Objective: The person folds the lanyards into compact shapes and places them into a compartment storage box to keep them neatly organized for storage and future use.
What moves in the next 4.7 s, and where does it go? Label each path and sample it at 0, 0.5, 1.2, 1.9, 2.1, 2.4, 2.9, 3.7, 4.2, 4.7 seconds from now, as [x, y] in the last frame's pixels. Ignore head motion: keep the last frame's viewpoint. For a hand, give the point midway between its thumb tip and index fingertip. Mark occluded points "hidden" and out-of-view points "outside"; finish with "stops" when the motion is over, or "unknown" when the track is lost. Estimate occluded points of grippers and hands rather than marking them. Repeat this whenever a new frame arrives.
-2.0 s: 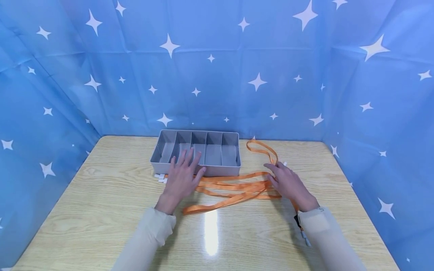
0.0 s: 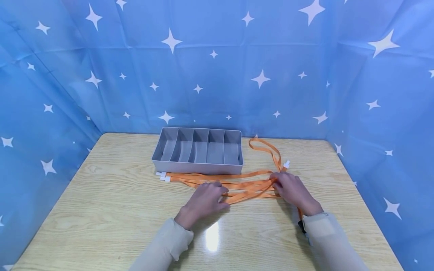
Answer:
orange lanyard with white clip: [242, 196] [242, 196] [242, 196] [243, 194] [244, 192] [244, 190] [246, 186] [246, 180] [246, 177] [248, 173]
left hand: [232, 202] [232, 200] [230, 206] [230, 204] [229, 203] [229, 201] [231, 195] [231, 190] [234, 187] [241, 182]
right hand: [276, 183] [277, 183] [278, 185] [279, 179] [279, 178] [280, 177] [282, 173] [280, 178] [277, 177] [274, 175]

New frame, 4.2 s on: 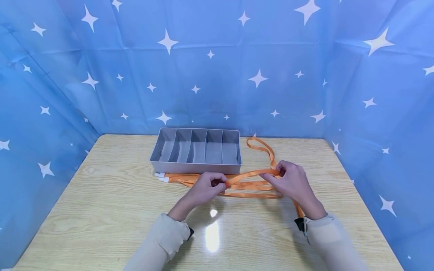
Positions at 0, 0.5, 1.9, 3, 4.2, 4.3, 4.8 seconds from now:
left hand: [232, 187] [239, 181] [243, 185] [250, 189] [252, 193] [252, 192] [250, 185]
right hand: [275, 176] [272, 174] [261, 165] [254, 168] stops

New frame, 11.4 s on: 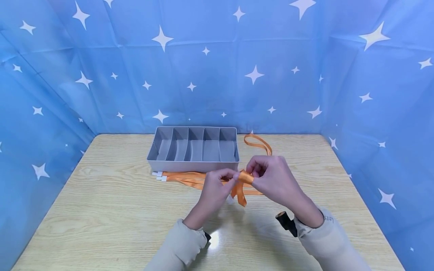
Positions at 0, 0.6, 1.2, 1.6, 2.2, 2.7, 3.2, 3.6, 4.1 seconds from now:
orange lanyard with white clip: [239, 185] [237, 182] [233, 181] [232, 181] [231, 180] stops
left hand: [248, 178] [237, 166] [238, 161] [240, 161] [240, 163] [240, 163] [239, 163] [239, 162] [236, 161]
right hand: [252, 177] [244, 194] [240, 196] [234, 196] [233, 196] [230, 195] [229, 194] [230, 193] [233, 191]

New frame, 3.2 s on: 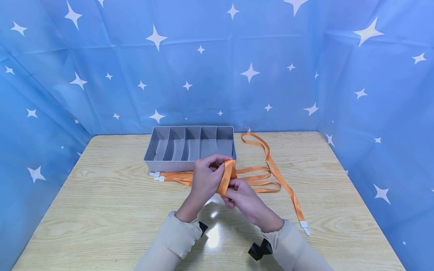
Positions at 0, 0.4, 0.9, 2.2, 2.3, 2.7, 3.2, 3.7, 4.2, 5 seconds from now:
orange lanyard with white clip: [227, 177] [227, 176] [227, 176] [228, 174] [228, 174] [227, 173] [224, 176] [226, 178] [229, 181] [235, 182]
left hand: [235, 161] [235, 161] [232, 159] [234, 161] [235, 161] [234, 159] [229, 157] [229, 161] [233, 166] [237, 172]
right hand: [226, 193] [227, 192] [230, 190] [230, 182] [231, 183] [228, 182] [226, 187] [229, 187] [233, 187] [238, 183]

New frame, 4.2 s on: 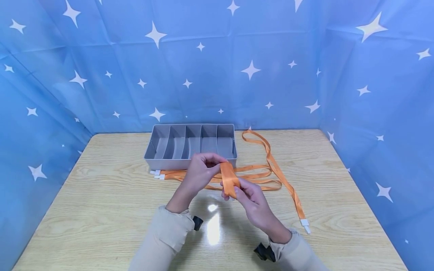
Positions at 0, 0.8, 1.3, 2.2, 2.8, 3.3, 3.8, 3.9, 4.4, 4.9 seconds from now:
orange lanyard with white clip: [229, 180] [235, 180] [239, 178] [236, 184] [241, 178] [241, 178] [239, 178] [238, 178] [237, 177] [234, 174]
left hand: [233, 165] [238, 171] [241, 174] [240, 177] [242, 180] [241, 185] [240, 186] [241, 186] [241, 187] [239, 179]
right hand: [233, 186] [238, 181] [244, 175] [239, 186] [245, 175] [244, 174] [241, 177] [241, 177] [240, 176] [238, 180]

